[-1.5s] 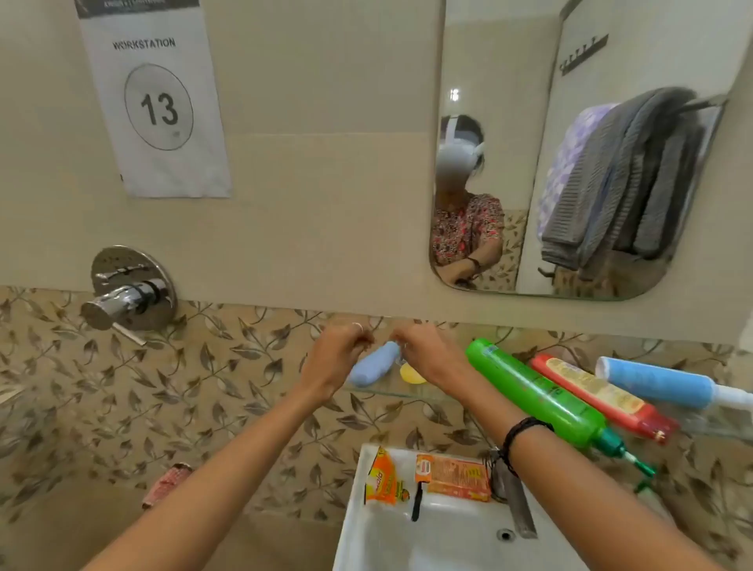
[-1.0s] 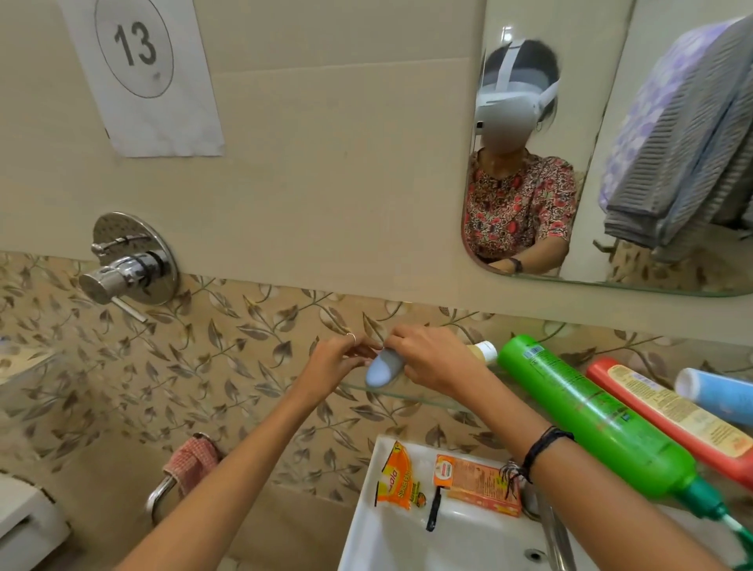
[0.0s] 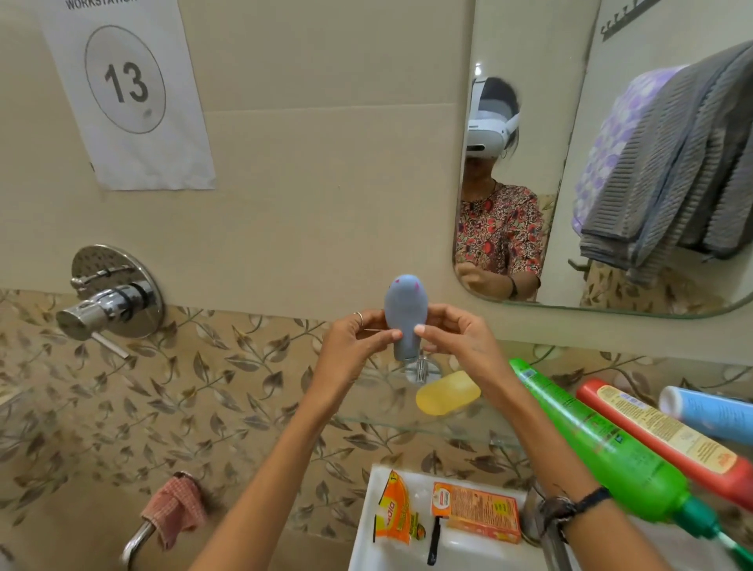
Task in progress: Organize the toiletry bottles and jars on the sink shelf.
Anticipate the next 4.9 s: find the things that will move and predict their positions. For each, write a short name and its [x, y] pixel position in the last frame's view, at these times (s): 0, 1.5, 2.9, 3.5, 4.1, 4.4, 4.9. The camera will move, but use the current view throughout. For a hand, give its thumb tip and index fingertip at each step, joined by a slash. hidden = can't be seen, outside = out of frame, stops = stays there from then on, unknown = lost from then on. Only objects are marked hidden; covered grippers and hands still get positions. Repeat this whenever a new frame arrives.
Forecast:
small blue-grey squeeze bottle: [406, 316] [384, 360] stops
small yellow squeeze bottle: [451, 392] [458, 393] [448, 372] stops
green Vatika pump bottle: [606, 447] [606, 447] [606, 447] [606, 447] [587, 444] [594, 460] [638, 353]
left hand: [399, 331]/[402, 316] [439, 382]/[444, 378] [427, 378]/[427, 358] [495, 417]/[501, 413] [568, 462]/[589, 408] [569, 470]/[597, 428] [657, 383]/[646, 355]
right hand: [417, 329]/[411, 312] [467, 416]/[447, 385] [448, 388]/[453, 361] [514, 428]/[509, 419] [576, 476]/[616, 457] [581, 486]/[591, 482] [607, 407]/[608, 353]

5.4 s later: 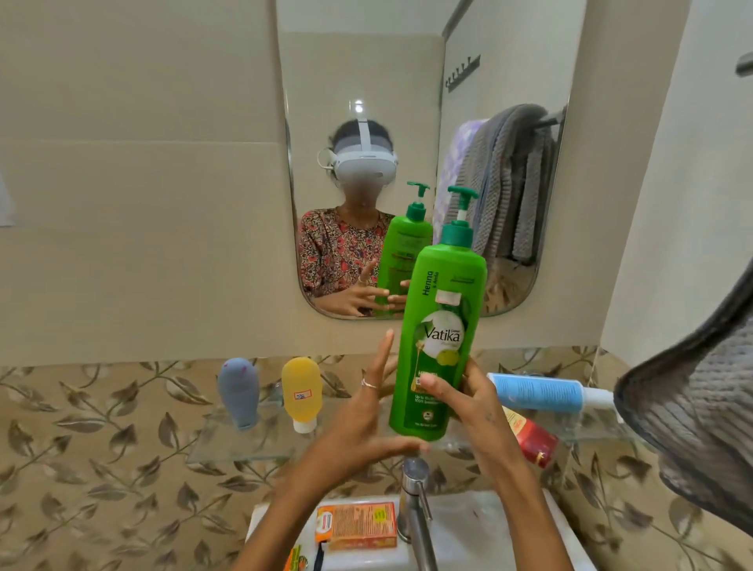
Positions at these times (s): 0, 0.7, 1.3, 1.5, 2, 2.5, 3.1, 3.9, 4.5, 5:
green Vatika pump bottle: [439, 332] [379, 352] [367, 353] stops
red bottle: [526, 436] [526, 436] [526, 436] [526, 436] [487, 418] [482, 417] [468, 390] [438, 363] stops
left hand: [435, 441]/[394, 329] [363, 434]/[345, 367] [357, 428]/[335, 375] [356, 431]/[336, 382] [472, 450]/[487, 416] [485, 447]/[493, 408] [464, 383]/[461, 353] [434, 411]/[414, 369] [510, 405]/[516, 389] [504, 404]/[498, 375]
right hand: [416, 380]/[423, 347] [377, 394]/[377, 360] [368, 387]/[370, 356] [378, 393]/[388, 354] [498, 462]/[530, 450] [497, 456]/[525, 432] [460, 431]/[463, 390] [443, 397]/[441, 365] [504, 411]/[519, 396] [530, 410]/[519, 402]

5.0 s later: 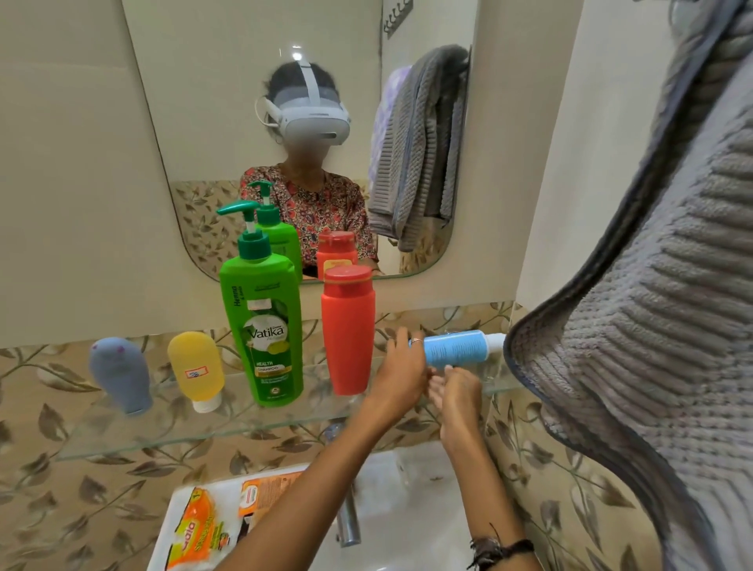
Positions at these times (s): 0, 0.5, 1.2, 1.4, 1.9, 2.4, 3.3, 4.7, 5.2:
green Vatika pump bottle: [265, 323] [265, 323] [265, 323] [265, 323] [265, 323] [265, 323] [265, 323] [267, 322] [308, 309]
light blue bottle with white pump: [456, 348] [451, 318] [446, 318] [441, 320] [429, 321] [422, 326] [436, 316] stops
left hand: [423, 364]/[419, 336] [430, 362]/[428, 338] [442, 374]/[422, 327] [442, 377]/[418, 324] [428, 370]/[405, 324] [420, 365]/[408, 331] [406, 377]/[400, 350] [266, 380]/[231, 348] [298, 361]/[282, 337]
right hand: [445, 368]/[437, 360] [431, 344]/[436, 326] [437, 364]/[441, 329] [438, 366]/[444, 335] [432, 371]/[441, 331] [422, 367]/[426, 332] [429, 362]/[437, 340] [282, 377]/[301, 340] [312, 365]/[330, 339]

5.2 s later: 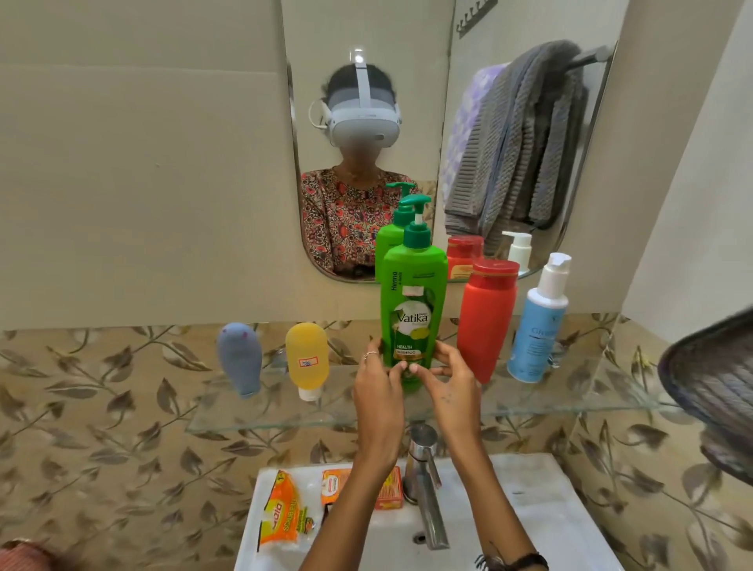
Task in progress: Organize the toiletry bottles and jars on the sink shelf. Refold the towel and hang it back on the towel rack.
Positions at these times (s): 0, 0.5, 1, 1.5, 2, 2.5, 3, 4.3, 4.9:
small blue-grey squeeze bottle: [240, 358] [240, 358] [240, 358] [240, 358] [250, 350] [261, 350] stops
small yellow squeeze bottle: [307, 360] [307, 360] [326, 349] [335, 348] stops
grey ribbed towel: [714, 386] [714, 386] hidden hidden hidden hidden hidden outside outside
left hand: [399, 359]/[382, 334] [310, 391]/[301, 373] [315, 366]/[310, 347] [253, 386]/[247, 380] [239, 368]/[236, 348] [250, 368]/[248, 350] [248, 391]/[241, 380] unknown
right hand: [411, 364]/[427, 340] [350, 382]/[356, 362] [324, 366]/[335, 344] [304, 381]/[304, 368] [256, 362]/[263, 345] [270, 365]/[276, 348] [282, 380]/[286, 359] unknown

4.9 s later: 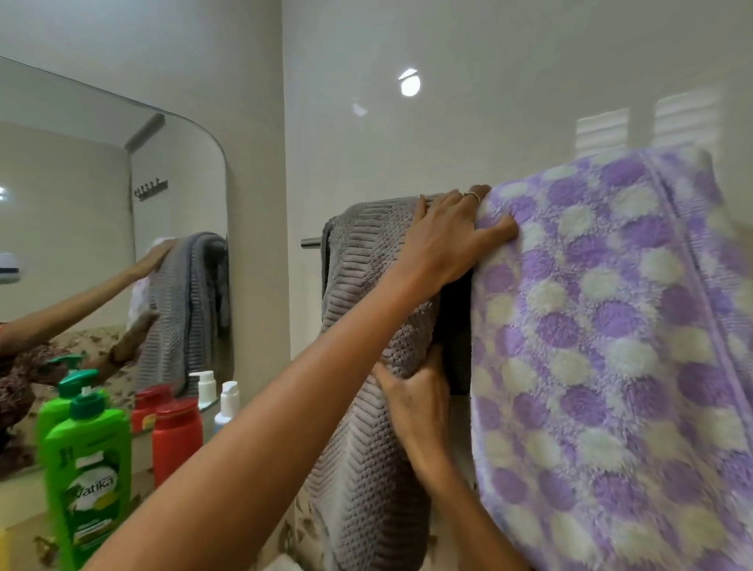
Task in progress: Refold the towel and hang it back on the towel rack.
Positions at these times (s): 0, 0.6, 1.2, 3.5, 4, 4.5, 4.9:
grey ribbed towel: [379, 371] [406, 402] [403, 403] outside outside outside outside
left hand: [512, 217]/[486, 192] [475, 209]/[481, 223] [468, 211]/[477, 203] [363, 557]/[373, 536] unknown
right hand: [369, 352]/[407, 340] [417, 320]/[433, 300] [402, 276]/[421, 285] outside outside outside outside

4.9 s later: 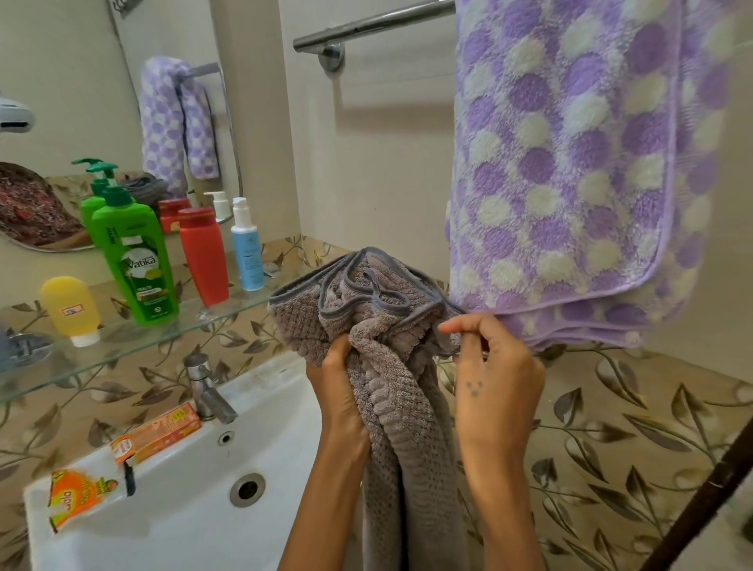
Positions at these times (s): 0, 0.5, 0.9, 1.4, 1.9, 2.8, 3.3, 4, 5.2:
grey ribbed towel: [388, 371] [364, 374] [364, 378] [390, 407] [407, 455] [369, 473] [366, 479] [395, 459] [351, 147]
left hand: [357, 329]/[360, 319] [326, 337]/[317, 328] [333, 340]/[321, 320] [391, 341]/[346, 311] [424, 379]/[419, 359] [382, 366]/[387, 363] [372, 365]/[370, 369] [274, 387]/[275, 380] [257, 47]/outside
right hand: [463, 324]/[444, 317] [419, 314]/[425, 328] [416, 323]/[397, 301] [423, 340]/[426, 333] [425, 353]/[411, 342] [446, 367]/[428, 373] [403, 367]/[399, 355] [452, 352]/[447, 345] [457, 12]/outside

